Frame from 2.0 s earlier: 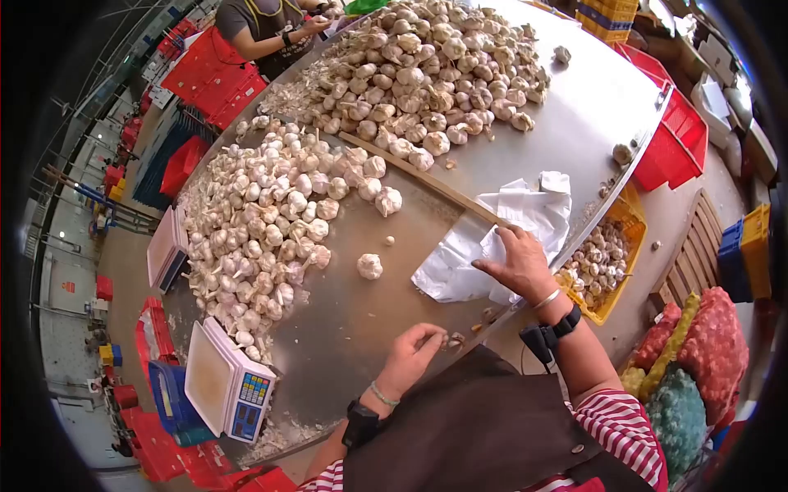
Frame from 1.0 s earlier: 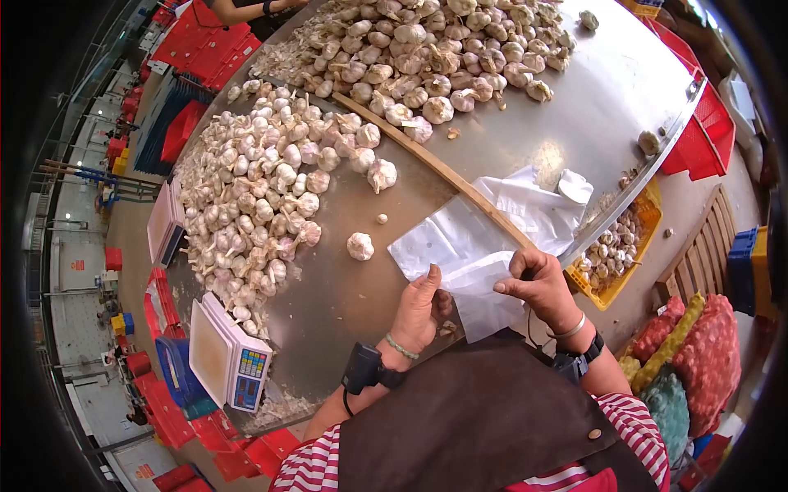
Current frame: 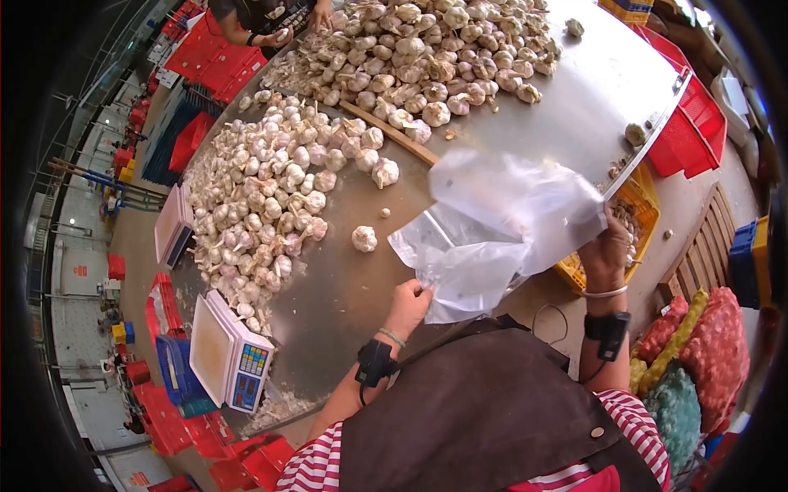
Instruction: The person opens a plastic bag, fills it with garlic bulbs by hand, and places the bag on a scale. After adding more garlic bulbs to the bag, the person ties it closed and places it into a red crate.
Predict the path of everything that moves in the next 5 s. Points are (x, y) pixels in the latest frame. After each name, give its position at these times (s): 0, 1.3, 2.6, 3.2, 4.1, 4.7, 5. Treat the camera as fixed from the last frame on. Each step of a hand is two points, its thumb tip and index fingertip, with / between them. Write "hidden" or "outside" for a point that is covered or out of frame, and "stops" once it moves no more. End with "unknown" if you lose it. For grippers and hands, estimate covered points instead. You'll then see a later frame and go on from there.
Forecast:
translucent plastic bag: (511, 228) (719, 337) (311, 368) (332, 328) (305, 325) (333, 319) (328, 319)
stack of white plastic bags: (425, 240) (491, 241) (461, 236) stops
left hand: (437, 291)/(432, 290) (497, 231)/(480, 186) (281, 372)/(287, 361) (222, 263)/(216, 270) (279, 225)/(266, 222) (222, 225)/(218, 217) (234, 234)/(228, 226)
right hand: (605, 199)/(594, 195) (717, 371)/(731, 309) (317, 332)/(317, 333) (384, 310)/(384, 312) (339, 306)/(343, 308) (385, 306)/(391, 299) (378, 306)/(384, 300)

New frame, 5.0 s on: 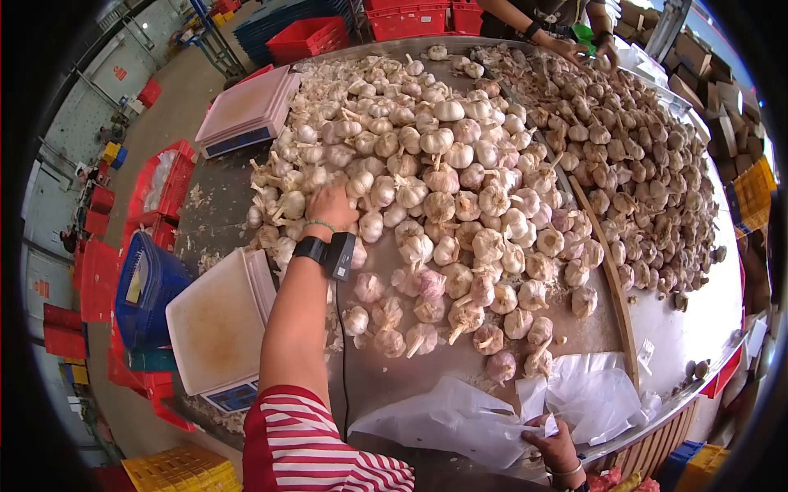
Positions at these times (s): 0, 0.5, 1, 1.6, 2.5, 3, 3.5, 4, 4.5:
translucent plastic bag: (453, 422) (453, 431) (454, 461) stops
pale garlic bulb with loose skin: hidden (417, 325) (447, 451) (405, 482) (425, 478) (473, 475) (465, 475) (454, 478) (472, 473)
left hand: (352, 209)/(346, 188) (388, 315)/(416, 287) (442, 444)/(455, 437) (392, 474)/(411, 463) (417, 465)/(430, 460) (469, 464)/(470, 457) (476, 491)/(475, 451) (460, 481)/(461, 456) (466, 473)/(479, 458)
right hand: (522, 438)/(527, 432) (518, 449)/(520, 449) outside/(546, 450) (416, 476)/(416, 474) (434, 481)/(432, 467) (473, 482)/(479, 462) (476, 476)/(482, 466) (499, 435)/(500, 442) (493, 470)/(473, 446)

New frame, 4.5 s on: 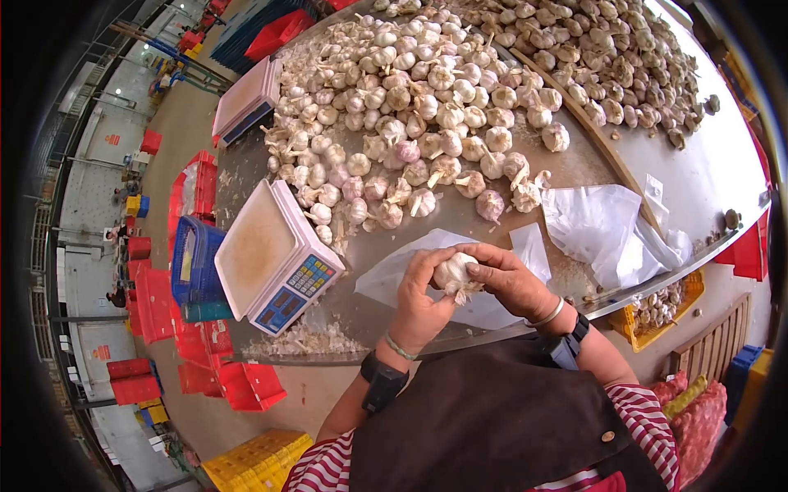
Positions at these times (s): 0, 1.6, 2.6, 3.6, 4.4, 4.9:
translucent plastic bag: (437, 264) (470, 277) (394, 305) (356, 329) (366, 346) (390, 317)
pale garlic bulb with loose skin: (456, 274) (612, 275) (490, 206) stops
left hand: (459, 289)/(456, 253) (447, 295)/(446, 279) (404, 327)/(397, 318) (371, 337)/(377, 332) (330, 414)/(330, 421) (374, 323)/(356, 305)
right hand: (473, 263)/(453, 249) (634, 277)/(620, 263) (396, 330)/(409, 316) (375, 353)/(363, 325) (429, 220)/(431, 216) (452, 247)/(458, 249)

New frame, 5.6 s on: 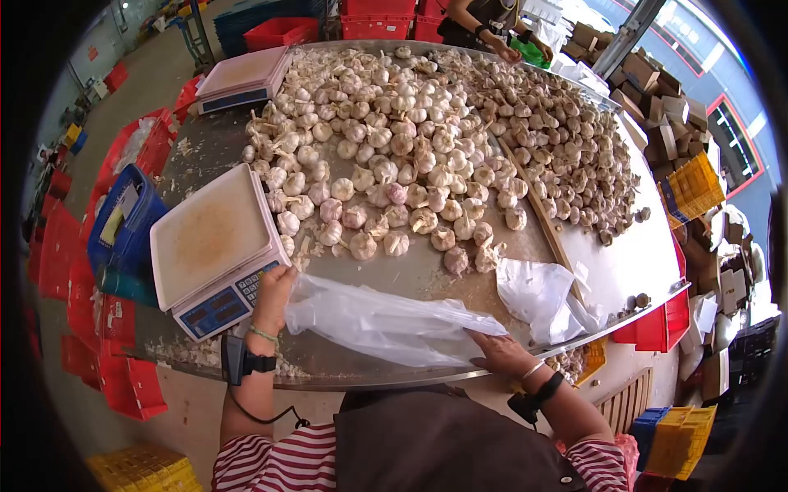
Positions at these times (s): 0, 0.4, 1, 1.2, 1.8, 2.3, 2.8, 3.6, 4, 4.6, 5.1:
pale garlic bulb with loose skin: (488, 258) (488, 258) (501, 244) (492, 246) (471, 290) (438, 293) (407, 296) stops
cream garlic bulb: (443, 239) (443, 239) (443, 239) (443, 239) (443, 239) (443, 239) (399, 244) (394, 253) (417, 290) (425, 293) (425, 293)
white garlic bulb with stem: (286, 245) (286, 245) (286, 245) (286, 245) (286, 245) (286, 245) (286, 245) (282, 241) (320, 250) (381, 328) (389, 331)
purple garlic bulb: (456, 260) (456, 260) (456, 260) (456, 260) (456, 260) (456, 260) (456, 260) (456, 260) (456, 260) (457, 256) (436, 306)
left hand: (298, 266)/(304, 276) (397, 327)/(394, 292) (426, 332)/(410, 308) (431, 336)/(420, 314) (344, 337)/(313, 314) (321, 330)/(316, 323) (317, 275)/(316, 263) (301, 251)/(285, 230) (331, 254)/(321, 241) (390, 344)/(380, 314) (399, 345)/(384, 316)
right hand: (473, 356)/(469, 320) (442, 321)/(443, 294) (489, 252)/(497, 249) (480, 264)/(491, 244) (457, 288)/(433, 296) (409, 295)/(405, 278) (400, 248)/(395, 231) (394, 272)/(393, 238) (402, 321)/(393, 300) (451, 265)/(458, 244) (444, 283)/(421, 295)

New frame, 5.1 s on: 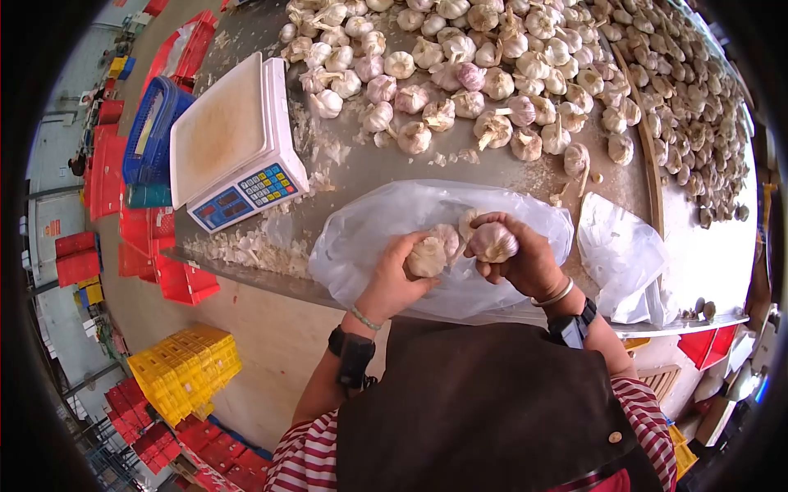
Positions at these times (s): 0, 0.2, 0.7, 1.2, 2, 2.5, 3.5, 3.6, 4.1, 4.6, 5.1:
translucent plastic bag: (437, 244) (437, 244) (437, 244) (437, 244) (437, 244) (437, 244) (419, 242) (422, 243) (429, 242) (420, 246) (437, 242)
white garlic bulb with stem: (427, 257) (425, 260) (411, 262) (434, 270) (437, 276) (436, 286) stops
purple garlic bulb: (492, 242) (485, 253) (468, 276) stops
long-stemmed garlic bulb: (576, 159) (576, 159) (576, 159) (568, 179) (541, 189) (443, 225) stops
white garlic bulb: (555, 139) (555, 139) (555, 139) (555, 139) (560, 184) (488, 221) stops
tan garlic bulb with stem: (492, 129) (492, 129) (492, 129) (492, 129) (492, 129) (492, 129) (492, 129) (487, 132) (445, 226) (385, 233) (385, 233)
flaky brownish garlic bulb: (440, 114) (440, 114) (440, 114) (440, 114) (440, 114) (440, 114) (440, 114) (440, 114) (440, 114) (435, 117) (560, 155)
left hand: (436, 276)/(426, 235) (436, 284)/(425, 240) (423, 280)/(404, 247) (437, 274)/(429, 238) (436, 269)/(442, 238) (429, 279)/(422, 236) (304, 250)/(307, 250) (297, 259)/(300, 257) (285, 239)/(301, 256) (282, 247)/(292, 255) (312, 238)/(329, 247)
right hand: (510, 216)/(477, 221) (472, 269)/(464, 248) (528, 232)/(525, 205) (555, 192)/(561, 154) (550, 188)/(544, 167) (504, 204)/(498, 186) (487, 156)/(481, 126) (491, 141)/(483, 112) (424, 236)/(422, 188) (441, 129)/(429, 102) (545, 155)/(577, 109)

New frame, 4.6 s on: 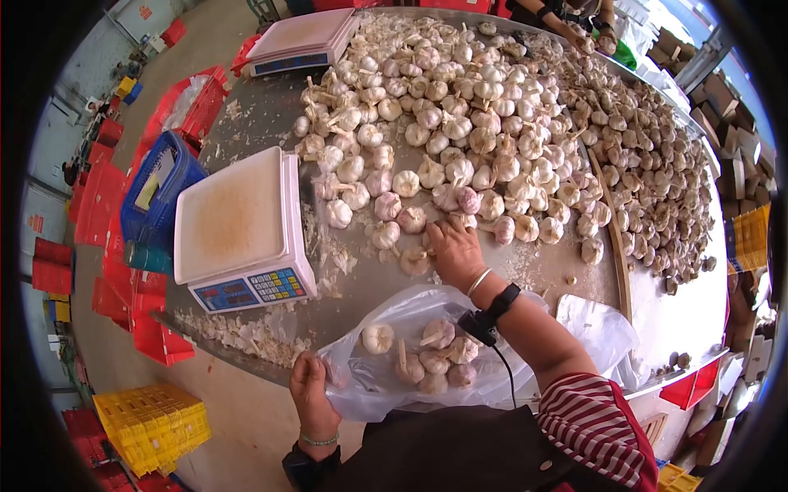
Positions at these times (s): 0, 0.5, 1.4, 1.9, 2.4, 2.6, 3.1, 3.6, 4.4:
translucent plastic bag: (419, 351) (453, 355) (477, 353) (457, 352) (451, 354) (454, 359) (451, 359) (448, 372) (428, 360)
flaky brownish garlic bulb: (436, 237) (547, 283) hidden hidden hidden hidden hidden hidden hidden
large white garlic bulb: (591, 250) (591, 250) (591, 250) (595, 227) (547, 281) (547, 281) (537, 284) (461, 397) hidden
round cream garlic bulb: (550, 230) (550, 230) (550, 230) (550, 230) (551, 233) (575, 251) (546, 273) (478, 393) hidden
left hand: (314, 357)/(323, 364) (345, 353)/(358, 361) (366, 344)/(366, 347) (348, 376)/(332, 364) (309, 370)/(309, 366) (315, 378)/(321, 374) (364, 403)/(348, 387) (349, 381)/(353, 367) (312, 365)/(317, 354)
right hand: (441, 250)/(433, 225) (533, 285)/(561, 249) (636, 296)/(652, 278) (576, 242)/(578, 232) (552, 240)/(560, 223) (585, 243)/(574, 236) (538, 296)/(538, 272) (469, 413)/(448, 375) (517, 238)/(524, 215)

